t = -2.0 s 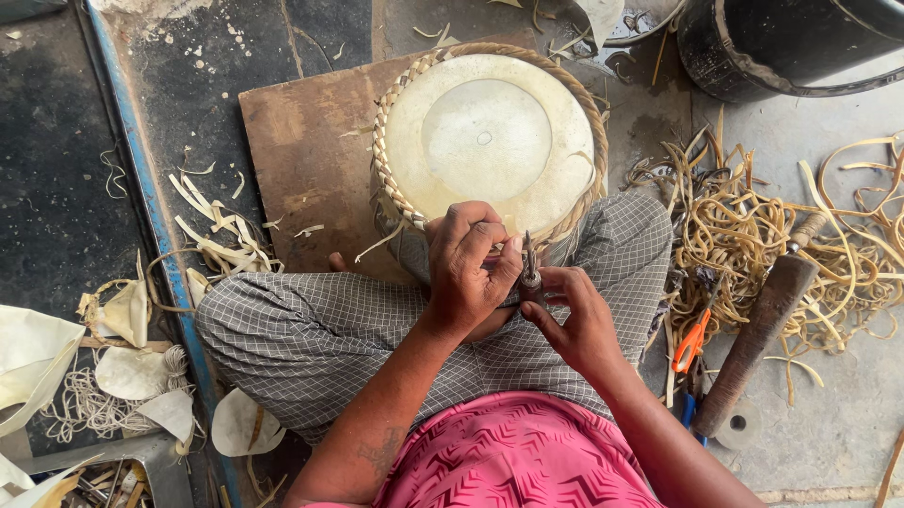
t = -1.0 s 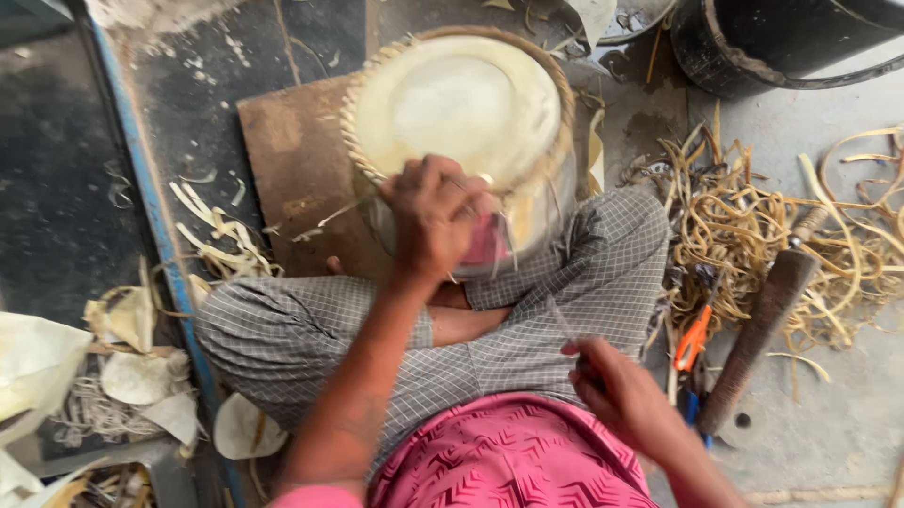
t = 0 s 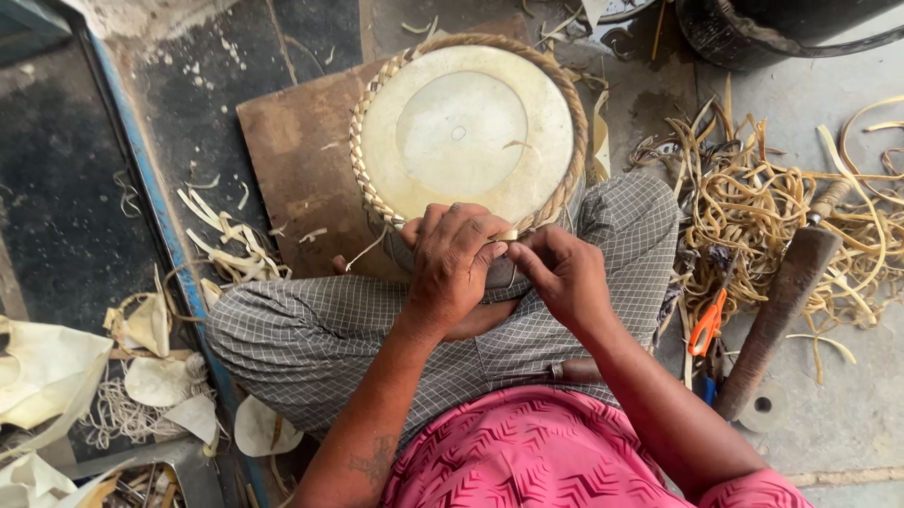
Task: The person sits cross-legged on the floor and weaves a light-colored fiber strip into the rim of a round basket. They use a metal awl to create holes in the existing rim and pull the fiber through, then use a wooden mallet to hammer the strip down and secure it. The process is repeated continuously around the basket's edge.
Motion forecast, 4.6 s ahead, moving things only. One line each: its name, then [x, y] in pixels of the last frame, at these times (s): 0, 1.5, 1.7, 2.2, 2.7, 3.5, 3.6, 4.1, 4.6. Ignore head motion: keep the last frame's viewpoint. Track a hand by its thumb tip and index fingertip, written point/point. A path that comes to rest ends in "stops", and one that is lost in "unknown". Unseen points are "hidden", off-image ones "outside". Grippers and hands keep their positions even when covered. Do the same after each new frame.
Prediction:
round metal drum with pale skin and braided rim: [468, 148] [463, 131] [466, 120] [475, 141] [460, 101] [455, 67] [453, 67] [440, 75] [445, 94]
metal awl with wooden handle: [568, 371] [568, 371] [568, 371] [559, 357] [573, 217] [511, 132] [515, 134] [524, 131] [501, 132]
light-colored fiber strip: [508, 237] [523, 240] [526, 222] [517, 240] outside [403, 14] [406, 14] outside [427, 69]
left hand: [504, 245]/[504, 225] [493, 240]/[504, 223] [501, 238]/[501, 213] [492, 222]/[502, 203] [496, 122]/[456, 76] [473, 87]/[423, 50] [474, 87]/[424, 50] [479, 98]/[426, 61] [472, 98]/[433, 81]
right hand: [512, 247]/[527, 249] [562, 272]/[552, 265] [529, 282]/[524, 278] [560, 370]/[555, 344] [589, 253]/[593, 205] [533, 157]/[527, 111] [539, 160]/[531, 116] [541, 154]/[538, 108] [533, 156]/[523, 132]

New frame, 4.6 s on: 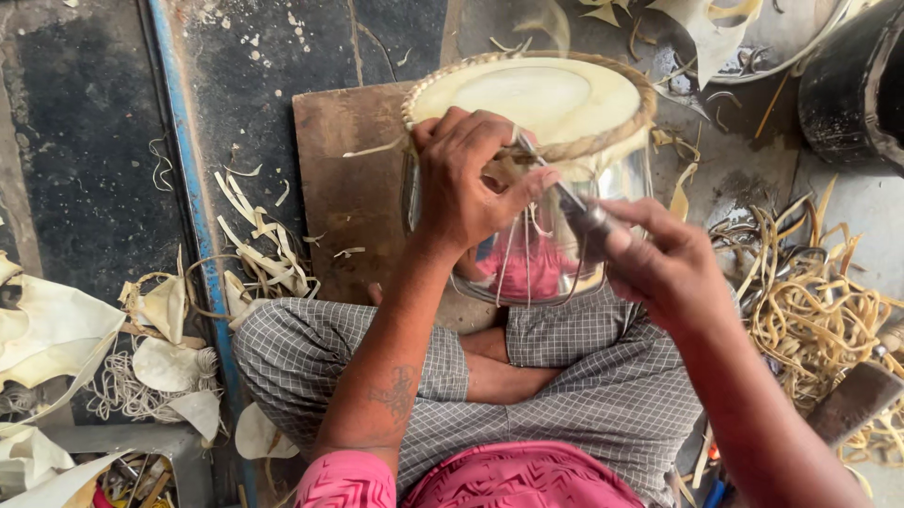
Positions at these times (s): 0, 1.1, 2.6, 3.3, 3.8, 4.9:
round metal drum with pale skin and braided rim: [530, 162] [544, 213] [535, 213] [537, 211] [509, 173] [530, 201]
metal awl with wooden handle: [576, 209] [567, 371] [567, 371] [567, 371] [554, 245] [577, 422]
light-colored fiber strip: [517, 134] [586, 353] [561, 361] [567, 367] [538, 172] [570, 345]
left hand: [557, 175]/[519, 146] [564, 337]/[579, 311] [559, 302]/[547, 294] [581, 297]/[570, 282] [541, 187]/[542, 150] [553, 292]/[590, 287]
right hand: [606, 243]/[598, 211] [602, 339]/[586, 350] [592, 305]/[594, 279] [579, 324]/[606, 309] [554, 298]/[571, 238] [581, 321]/[595, 312]

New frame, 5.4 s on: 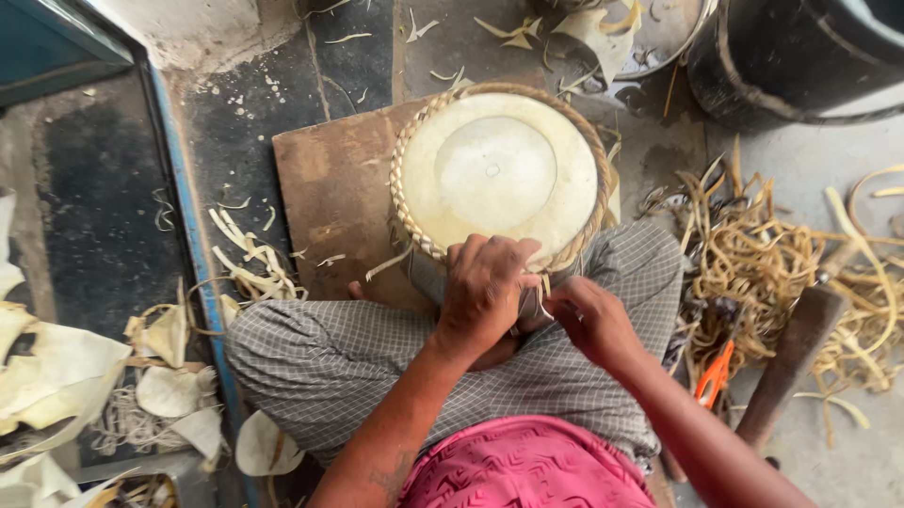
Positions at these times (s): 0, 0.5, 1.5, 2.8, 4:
metal awl with wooden handle: hidden hidden [631, 226] [499, 236] [499, 236]
light-colored fiber strip: [544, 294] [541, 305] [516, 313] [526, 323] [520, 316]
left hand: [536, 274]/[538, 243] [524, 290]/[506, 249] [522, 315]/[497, 313] [521, 323]/[489, 303] [526, 330]/[515, 330]
right hand: [553, 304]/[555, 301] [554, 334]/[538, 321] [698, 172]/[672, 164] [566, 261]/[578, 249] [523, 357]/[524, 364]

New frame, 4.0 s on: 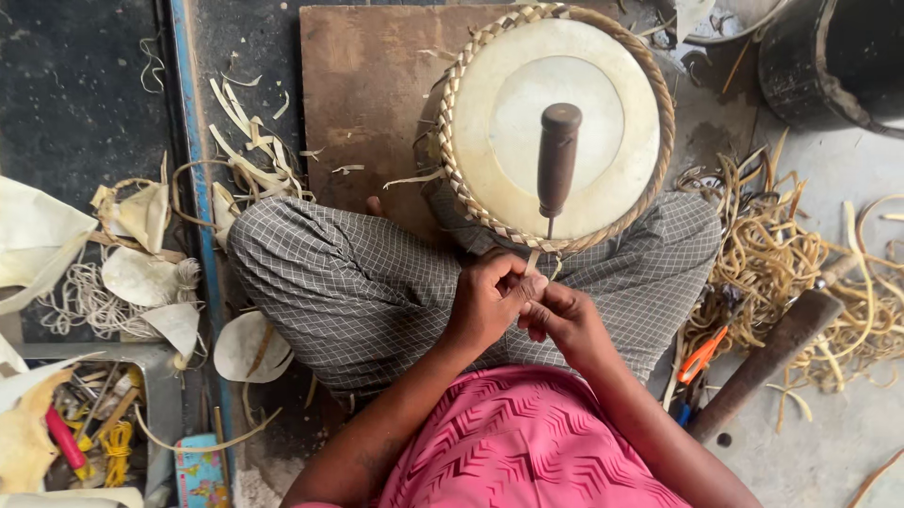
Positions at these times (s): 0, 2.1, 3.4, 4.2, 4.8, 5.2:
round metal drum with pale skin and braided rim: [551, 133] [532, 148] [531, 129] [530, 134] [536, 129] [531, 126]
metal awl with wooden handle: [557, 167] [599, 157] hidden [556, 273] [626, 285] [699, 175]
light-colored fiber strip: [533, 264] [541, 286] [539, 257] [566, 250] [548, 236] [536, 257]
left hand: [541, 279]/[529, 277] [523, 260]/[523, 252] [548, 257]/[523, 249] [532, 265]/[522, 243] [544, 252]/[533, 224] [539, 225]/[525, 223]
right hand: [526, 305]/[523, 312] [663, 89]/[664, 51] [538, 232]/[548, 228] [561, 283]/[588, 281] [628, 317]/[611, 270] [759, 139]/[771, 101]

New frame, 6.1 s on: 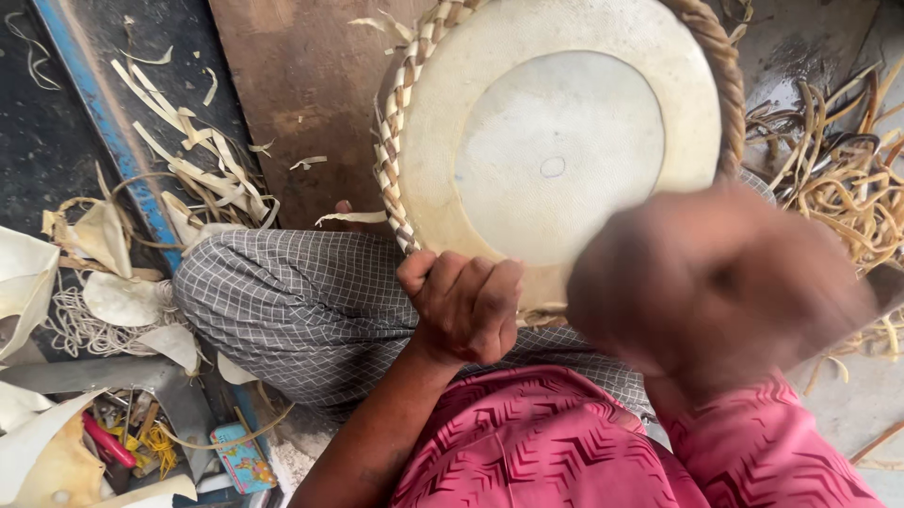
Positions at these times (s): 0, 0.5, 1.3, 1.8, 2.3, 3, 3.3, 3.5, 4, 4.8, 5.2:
round metal drum with pale skin and braided rim: [558, 150] [558, 164] [566, 198] [566, 198] [566, 198] [566, 198] [566, 198] [571, 197] [562, 199] [589, 195] [583, 192]
metal awl with wooden handle: [720, 289] [558, 254] [535, 220] [535, 220] [535, 220] [535, 220] [529, 237] [567, 240] [565, 221] [549, 361] [578, 400]
left hand: [507, 280]/[516, 261] [505, 272]/[501, 259] [539, 328]/[529, 314] [521, 334]/[534, 319] [539, 326]/[539, 317] [535, 316]/[531, 311] [533, 305]/[514, 308] [534, 308]/[504, 312] [541, 310]/[575, 307] [534, 311]/[550, 318] [534, 310]/[547, 310]
right hand: [661, 182]/[627, 209] [573, 193]/[531, 200] [528, 332]/[517, 335] [552, 351]/[553, 342] [570, 346]/[577, 339] [578, 356]/[583, 343] [546, 313]/[589, 251] [555, 260]/[565, 157] [559, 233]/[561, 113] [542, 367]/[514, 340] [557, 373]/[550, 351]

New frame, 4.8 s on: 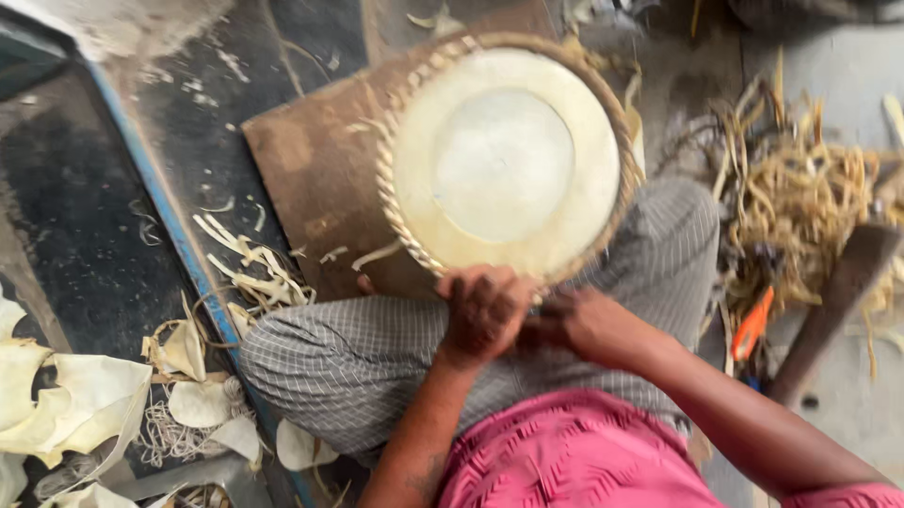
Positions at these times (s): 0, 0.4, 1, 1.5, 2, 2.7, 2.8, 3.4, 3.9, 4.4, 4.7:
round metal drum with pale skin and braided rim: [506, 164] [500, 162] [491, 177] [494, 163] [513, 177] [489, 181] [490, 179] [487, 169] [487, 166] [479, 168] [480, 168]
metal awl with wooden handle: [544, 317] [557, 318] [557, 318] [557, 318] [570, 289] [704, 290] [711, 273] [655, 259] [633, 284] [652, 278] [630, 329]
light-colored fiber strip: hidden [530, 274] [541, 255] [543, 255] [562, 245] stops
left hand: [522, 286]/[530, 279] [521, 283]/[524, 272] [532, 291]/[522, 278] [531, 282]/[522, 279] [549, 293]/[545, 286] [550, 309]/[536, 290] [551, 312]/[538, 290] [546, 302]/[538, 283] [547, 300]/[533, 288] [540, 295]/[525, 289] [537, 290]/[527, 286]
right hand: [553, 341]/[521, 324] [559, 331]/[547, 314] [550, 241]/[553, 235] [528, 242]/[538, 244] [598, 268]/[601, 259] [684, 297]/[722, 241] [725, 268]/[783, 215] [691, 281]/[755, 224] [686, 334]/[684, 318] [694, 315]/[632, 276] [648, 359]/[624, 307]

